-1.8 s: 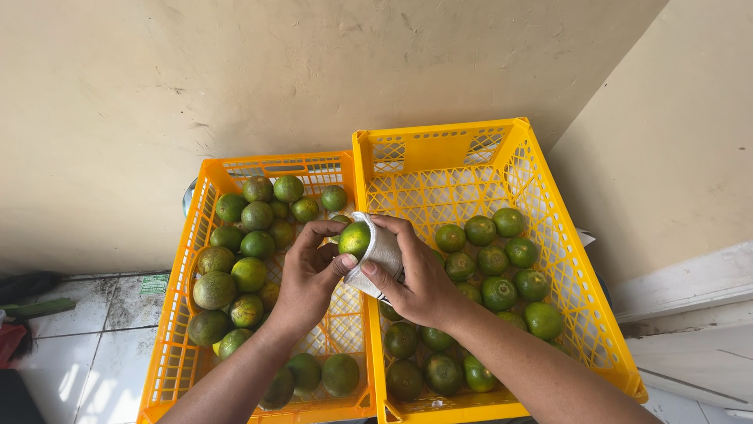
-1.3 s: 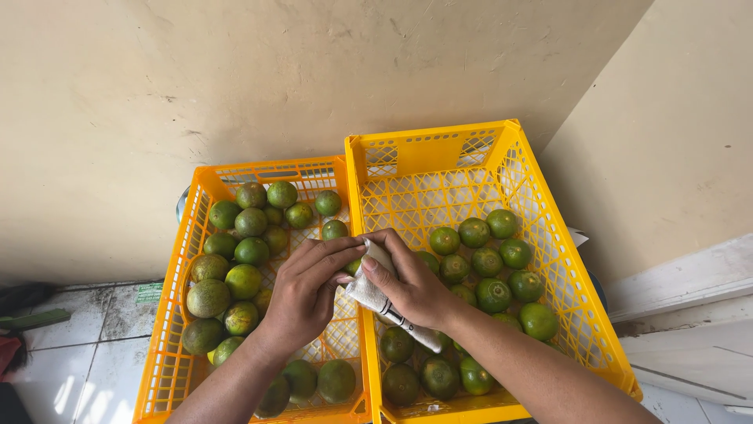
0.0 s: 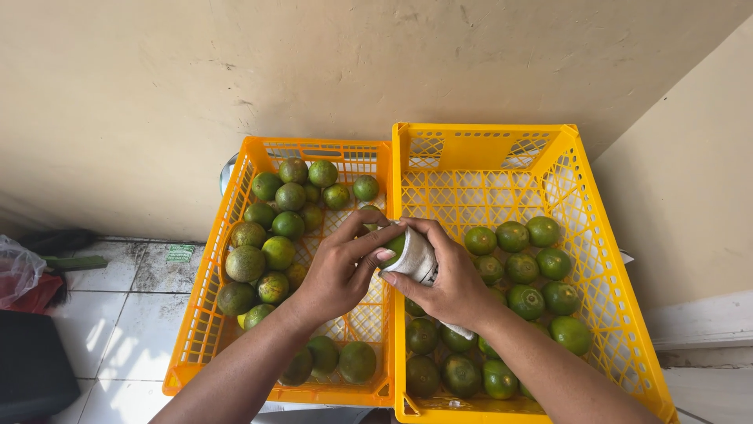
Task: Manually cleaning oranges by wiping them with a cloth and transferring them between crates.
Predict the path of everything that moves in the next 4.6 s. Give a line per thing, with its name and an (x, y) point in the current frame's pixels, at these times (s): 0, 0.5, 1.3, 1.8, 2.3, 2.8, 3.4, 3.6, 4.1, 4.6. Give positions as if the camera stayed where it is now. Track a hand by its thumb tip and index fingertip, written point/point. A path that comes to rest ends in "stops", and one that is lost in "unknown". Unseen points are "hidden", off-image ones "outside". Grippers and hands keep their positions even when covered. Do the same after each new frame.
green orange: (395, 246) (405, 225) (402, 228) (391, 244) (397, 237) (405, 221) (384, 242) (383, 238) (391, 228) (386, 232)
white printed cloth: (416, 259) (426, 249) (424, 252) (415, 258) (419, 254) (425, 246) (410, 254) stops
left hand: (389, 246)/(405, 226) (388, 233)/(393, 207) (384, 238)/(388, 215) (391, 243)/(400, 218) (384, 236)/(394, 215) (386, 233)/(387, 211) (364, 212)/(392, 213) (359, 208)/(384, 223) (387, 244)/(380, 199) (379, 232)/(386, 202)
right hand: (390, 278)/(400, 225) (403, 255)/(418, 211) (398, 260)/(417, 216) (388, 278)/(405, 230) (394, 271)/(413, 226) (401, 250)/(422, 210) (391, 264)/(401, 220) (399, 251)/(401, 217) (402, 251)/(411, 212) (394, 257)/(408, 214)

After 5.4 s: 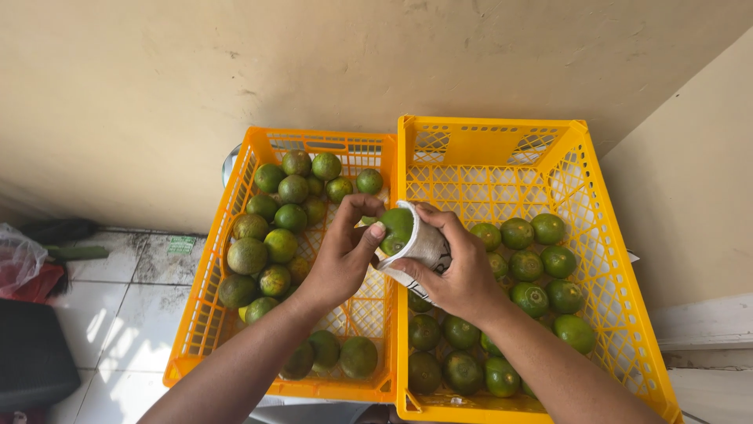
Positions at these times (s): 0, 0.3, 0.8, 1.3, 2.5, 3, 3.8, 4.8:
left hand: (376, 223)/(385, 203) (392, 239)/(401, 209) (386, 222)/(404, 199) (387, 223)/(397, 201) (386, 218)/(389, 211) (392, 226)/(398, 202) (384, 221)/(385, 218) (395, 238)/(394, 209)
right hand: (396, 261)/(416, 214) (407, 251)/(419, 212) (404, 252)/(418, 211) (402, 246)/(418, 204) (408, 248)/(424, 211) (401, 254)/(421, 212) (388, 274)/(407, 228) (395, 258)/(409, 211)

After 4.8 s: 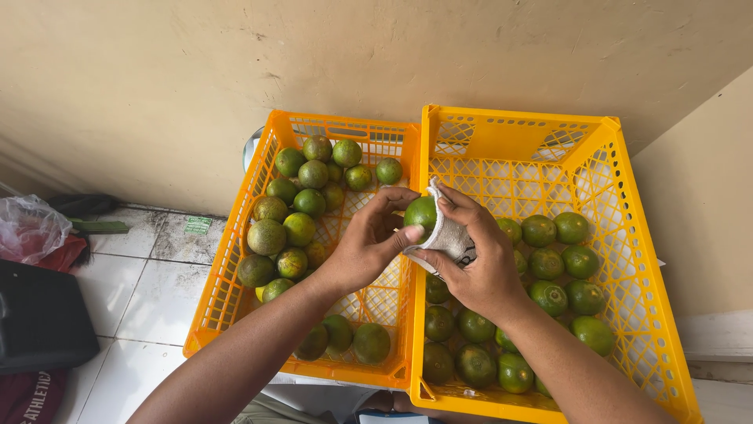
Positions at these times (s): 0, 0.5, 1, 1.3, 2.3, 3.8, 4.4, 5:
green orange: (424, 217) (426, 219) (398, 186) (350, 163) (483, 186) (474, 219) stops
white printed cloth: (447, 236) (445, 249) (466, 190) (401, 203) (432, 215) (427, 219) (407, 208) (428, 190)
left hand: (420, 228)/(420, 199) (422, 234)/(429, 196) (387, 189)/(384, 168) (343, 168)/(335, 152) (443, 254)/(435, 201) (429, 226)/(424, 208) (319, 230)/(309, 214) (354, 200)/(340, 188)
right hand: (420, 247)/(438, 201) (437, 236)/(440, 190) (491, 200)/(496, 169) (393, 256)/(409, 206) (482, 192)/(494, 167) (487, 198)/(484, 188) (379, 282)/(389, 211) (433, 206)/(428, 188)

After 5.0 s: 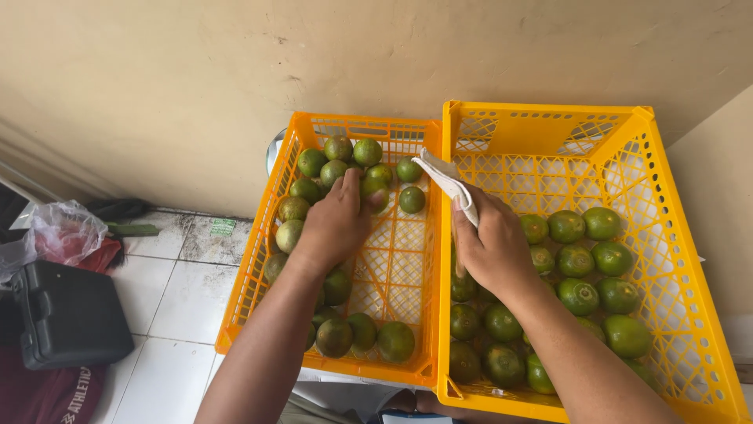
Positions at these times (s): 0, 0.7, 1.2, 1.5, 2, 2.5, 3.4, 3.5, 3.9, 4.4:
white printed cloth: (451, 185) (442, 208) (449, 202) (449, 214) (441, 221) (443, 221) (447, 227) stops
yellow-green orange: hidden (419, 208) (428, 191) (430, 190) (422, 192) (424, 193) (424, 209) (428, 201) (428, 196) (424, 205)
left hand: (376, 197)/(362, 185) (401, 190)/(422, 199) (427, 218)/(420, 170) (412, 198)/(424, 158) (413, 204)/(423, 160) (411, 198)/(417, 170) (404, 193)/(418, 184) (417, 203)/(424, 178) (415, 202)/(423, 170) (406, 196)/(423, 175)
right hand: (456, 201)/(451, 183) (460, 208)/(435, 166) (453, 207)/(455, 167) (454, 216)/(456, 174) (437, 229)/(458, 182) (439, 226)/(456, 180) (432, 233)/(441, 194) (441, 224)/(447, 188) (432, 227)/(450, 176) (421, 237)/(437, 182)

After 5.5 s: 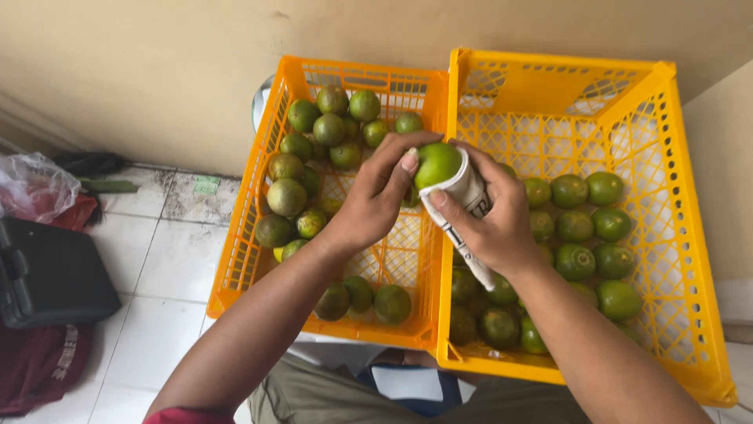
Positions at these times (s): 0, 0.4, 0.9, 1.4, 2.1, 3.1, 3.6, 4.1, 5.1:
white printed cloth: (460, 203) (457, 194) (468, 186) (456, 192) (465, 184) (469, 187) (452, 193) (469, 175) (451, 195)
yellow-green orange: (437, 166) (432, 174) (439, 160) (429, 173) (437, 164) (446, 153) (423, 176) (443, 157) (426, 183)
left hand: (408, 149)/(435, 133) (415, 151)/(435, 141) (418, 157)/(441, 132) (414, 157)/(426, 142) (427, 164)/(441, 139) (429, 158)/(438, 135) (414, 142)/(428, 138) (432, 151)/(420, 126) (437, 161)/(437, 156)
right hand: (441, 194)/(450, 149) (428, 204)/(444, 146) (441, 196)/(465, 152) (431, 208)/(449, 158) (440, 192)/(459, 152) (454, 174)/(462, 148) (423, 213)/(446, 161) (435, 192)/(470, 145) (422, 207)/(443, 162)

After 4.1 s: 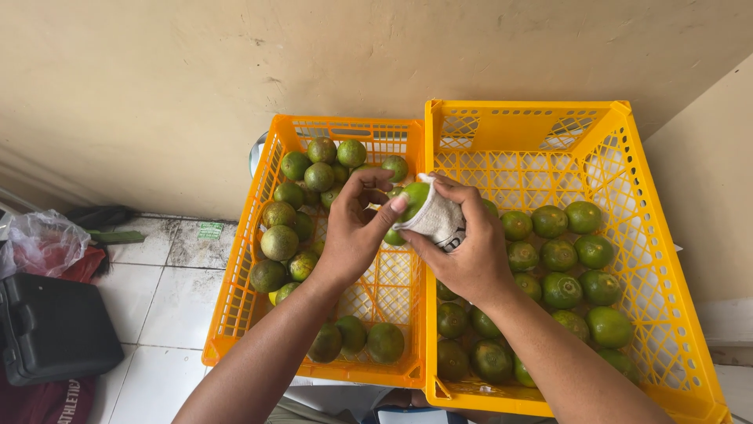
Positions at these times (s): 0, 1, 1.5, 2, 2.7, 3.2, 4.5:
white printed cloth: (438, 217) (424, 235) (441, 224) (430, 252) (438, 231) (430, 238) (415, 246)
yellow-green orange: (414, 201) (402, 225) (420, 200) (407, 228) (417, 201) (406, 219) (391, 236)
left hand: (403, 197)/(393, 174) (410, 205)/(411, 200) (402, 201)/(408, 184) (399, 210)/(424, 204) (396, 199)/(410, 179) (412, 212)/(402, 192) (393, 188)/(396, 213)
right hand: (408, 234)/(436, 190) (399, 248)/(416, 206) (415, 229)/(439, 187) (409, 251)/(416, 216) (412, 229)/(431, 187) (408, 254)/(425, 204) (393, 270)/(404, 218)

